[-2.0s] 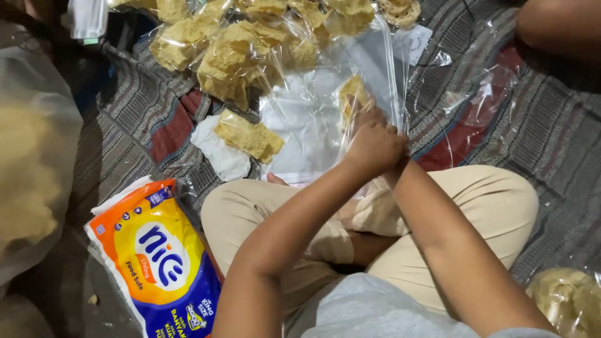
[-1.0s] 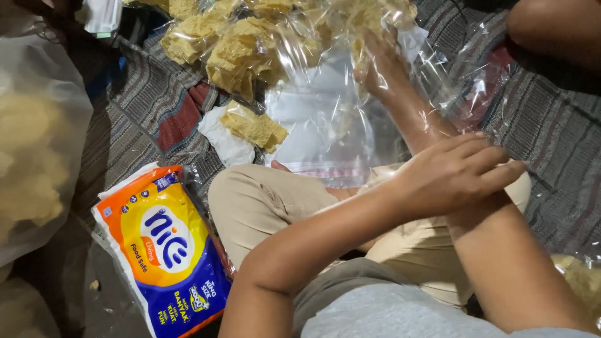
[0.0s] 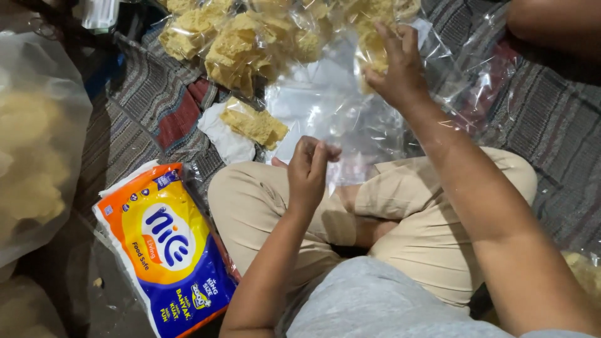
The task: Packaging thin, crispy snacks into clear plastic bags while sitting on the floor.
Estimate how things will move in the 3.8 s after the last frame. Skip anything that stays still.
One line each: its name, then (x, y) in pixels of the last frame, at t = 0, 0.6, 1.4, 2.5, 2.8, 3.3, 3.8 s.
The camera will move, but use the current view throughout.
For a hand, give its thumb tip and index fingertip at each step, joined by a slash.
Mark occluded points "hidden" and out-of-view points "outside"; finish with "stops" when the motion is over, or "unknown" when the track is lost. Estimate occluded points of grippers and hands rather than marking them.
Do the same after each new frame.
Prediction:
large clear plastic bag: (376, 99) (361, 116) (345, 142) (341, 155) (339, 152) (342, 137) (360, 151)
small wrapped packet of yellow crackers: (374, 54) (370, 48) (340, 107) (342, 117) (346, 116) (365, 99) (355, 104)
left hand: (323, 146)/(325, 152) (309, 169)/(314, 171) (292, 76)/(283, 79) (306, 83)/(296, 85) (298, 51)/(299, 46) (301, 101)/(285, 74) (321, 147)/(335, 148)
right hand: (369, 70)/(378, 23) (375, 67)/(395, 18) (345, 137)/(348, 107) (343, 144)/(347, 121) (346, 144)/(352, 116) (360, 128)/(372, 98) (361, 119)/(378, 95)

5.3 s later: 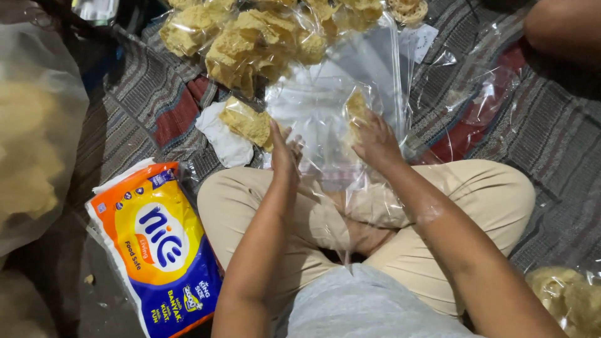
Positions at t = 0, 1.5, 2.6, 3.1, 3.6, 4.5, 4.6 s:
large clear plastic bag: (347, 155) (343, 156) (338, 153) (344, 145) (360, 152) (353, 152) (349, 151)
small wrapped packet of yellow crackers: (357, 117) (348, 113) (349, 111) (354, 98) (371, 87) (357, 91) (355, 93)
left hand: (271, 122)/(287, 128) (442, 204)/(431, 192) (438, 187)/(436, 182) (456, 206)/(455, 181) (310, 140)/(307, 136) (325, 126)/(335, 132) (326, 130)/(333, 131)
right hand: (354, 146)/(354, 123) (341, 138)/(338, 115) (345, 122)/(358, 115) (357, 120)/(349, 101) (368, 109)/(375, 86) (355, 112)/(367, 81) (352, 114)/(364, 82)

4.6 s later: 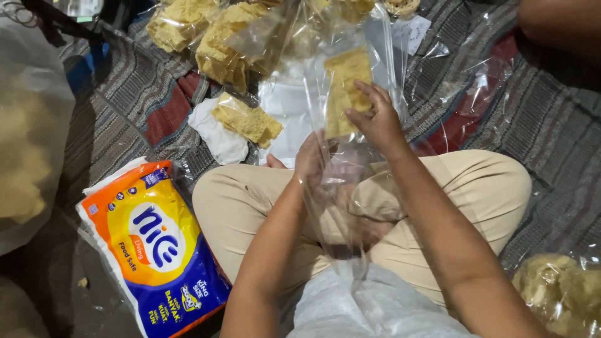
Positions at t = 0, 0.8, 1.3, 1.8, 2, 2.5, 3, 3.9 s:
large clear plastic bag: (343, 150) (335, 160) (334, 147) (338, 146) (345, 146) (339, 149) (337, 150) (331, 158)
small wrapped packet of yellow crackers: (347, 92) (328, 107) (357, 82) (352, 91) (365, 86) (347, 90) (346, 89) (349, 108)
left hand: (319, 129)/(326, 130) (318, 143)/(327, 140) (234, 133)/(276, 112) (282, 108)/(274, 86) (283, 111)/(276, 83) (273, 124)/(264, 102) (270, 123)/(260, 99) (236, 121)/(207, 134)
right hand: (345, 113)/(356, 81) (341, 122)/(345, 90) (358, 120)/(357, 88) (349, 120)/(350, 92) (362, 116)/(366, 85) (348, 92)/(362, 82) (358, 129)/(345, 105) (371, 184)/(372, 185)

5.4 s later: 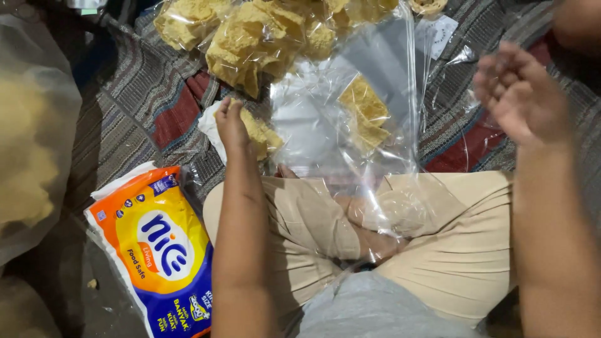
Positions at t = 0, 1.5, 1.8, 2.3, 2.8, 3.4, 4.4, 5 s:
large clear plastic bag: (347, 160) (362, 165) (364, 153) (363, 152) (359, 152) (360, 145) (353, 161) (352, 160)
wrapped packet of broad yellow crackers: (249, 36) (459, 118) (500, 122) (474, 166) (391, 283) (394, 253) (413, 220) (435, 216)
left hand: (241, 103)/(232, 98) (395, 243)/(389, 210) (390, 249)/(403, 236) (380, 193)/(383, 181) (394, 180)/(402, 167) (383, 185)/(376, 172) (360, 161)/(367, 157) (376, 151)/(393, 139)
right hand: (518, 75)/(505, 76) (475, 155)/(501, 132) (515, 156)/(519, 144) (525, 196)/(531, 149) (428, 278)/(382, 221) (417, 255)/(395, 206) (445, 218)/(429, 171) (467, 237)/(465, 199)

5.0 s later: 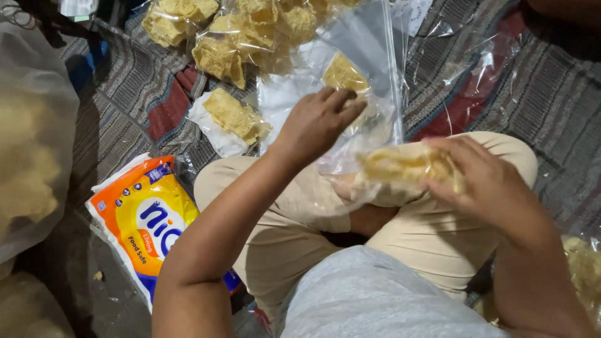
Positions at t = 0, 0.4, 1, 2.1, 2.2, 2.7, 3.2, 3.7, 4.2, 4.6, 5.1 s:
large clear plastic bag: (333, 131) (336, 119) (330, 123) (327, 122) (329, 123) (332, 114) (332, 110) (343, 104) (340, 101) (351, 104) (352, 113)
wrapped packet of broad yellow crackers: (408, 169) (462, 117) (457, 86) (335, 56) (349, 46) (382, 158) (382, 158) (337, 128) (336, 86) (329, 76) (330, 86)
left hand: (347, 110)/(362, 97) (383, 205)/(369, 169) (350, 162)/(353, 153) (385, 194)/(389, 178) (387, 197)/(393, 176) (314, 166)/(325, 153) (332, 126)/(349, 110) (370, 138)/(385, 117) (385, 167)/(400, 153) (392, 181)/(408, 164) (306, 120)/(284, 122)
right hand: (436, 182)/(433, 147) (487, 139)/(501, 92) (488, 98)/(506, 84) (355, 48)/(363, 47) (372, 44)/(380, 35) (431, 163)/(410, 113) (405, 175)/(408, 138) (377, 156)/(379, 153) (360, 107)/(349, 112) (331, 101)/(351, 88) (344, 122)/(336, 106)

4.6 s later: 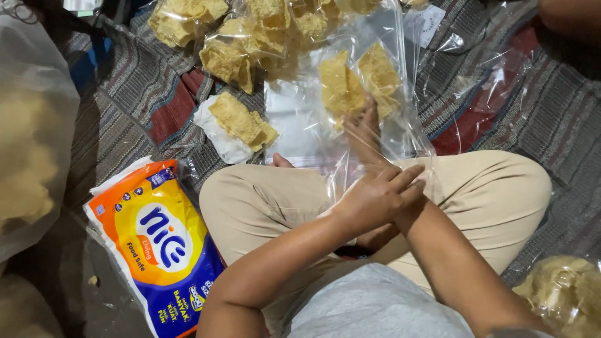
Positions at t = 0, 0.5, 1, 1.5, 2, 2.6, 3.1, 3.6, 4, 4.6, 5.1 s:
large clear plastic bag: (362, 117) (360, 123) (364, 127) (365, 128) (363, 128) (363, 123) (372, 124) (361, 122) (357, 129) (366, 129) (358, 133)
wrapped packet of broad yellow crackers: (340, 88) (340, 96) (341, 92) (363, 92) (365, 90) (372, 79) (384, 76) (380, 76) (374, 88) stops
left hand: (403, 198)/(420, 183) (313, 129)/(291, 129) (317, 144)/(316, 135) (319, 144)/(317, 135) (328, 143)/(326, 131) (325, 142)/(323, 132) (333, 149)/(323, 139) (323, 151)/(321, 136) (298, 129)/(291, 118) (228, 120)/(200, 136) (204, 115)/(201, 119)
right hand: (340, 112)/(360, 99) (351, 131)/(343, 115) (343, 127)/(347, 108) (367, 115)/(361, 114) (364, 124)/(368, 97) (378, 91)/(367, 91) (373, 99)/(365, 89) (364, 121)/(359, 107) (370, 171)/(376, 176) (385, 186)/(388, 188) (381, 187)/(385, 188)

